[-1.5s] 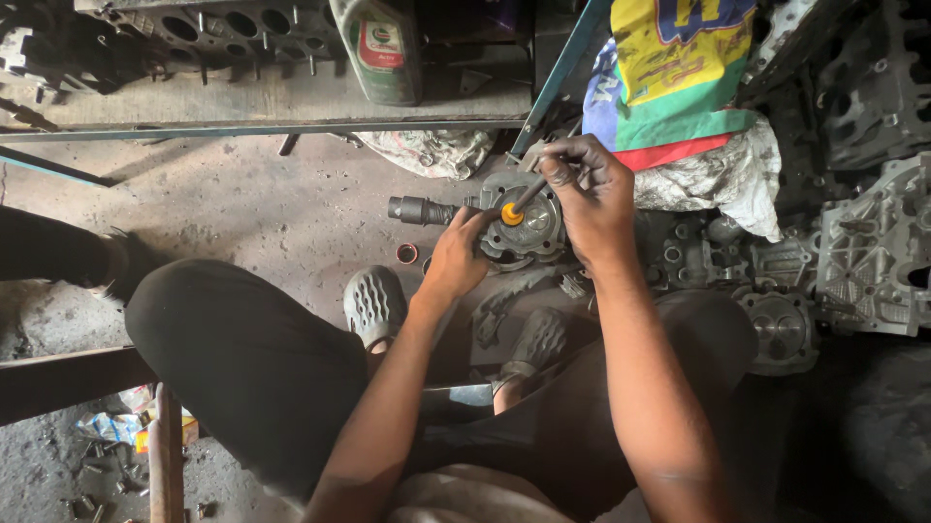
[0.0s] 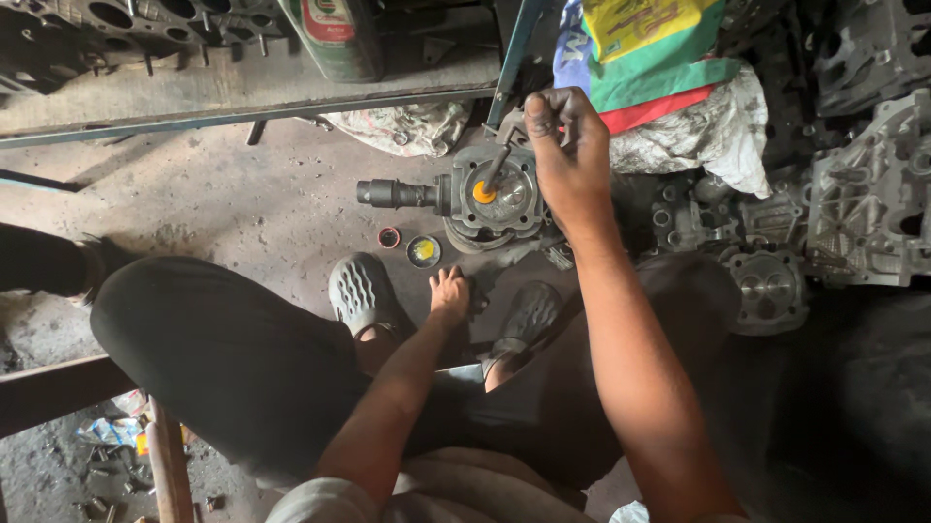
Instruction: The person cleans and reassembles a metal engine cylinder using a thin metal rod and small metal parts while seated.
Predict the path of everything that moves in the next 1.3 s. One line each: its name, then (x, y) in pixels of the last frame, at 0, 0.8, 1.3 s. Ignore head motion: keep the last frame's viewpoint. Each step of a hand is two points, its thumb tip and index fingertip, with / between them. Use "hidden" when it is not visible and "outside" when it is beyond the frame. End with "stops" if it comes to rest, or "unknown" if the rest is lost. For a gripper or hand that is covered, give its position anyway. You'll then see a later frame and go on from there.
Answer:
thin rod tool with orange suction tip: (499, 163) (493, 182) (493, 182)
left hand: (466, 293)/(467, 285) (473, 312)/(473, 299) (487, 307)/(486, 290)
right hand: (531, 106)/(535, 120) (481, 164)/(500, 153) (485, 161)/(499, 144)

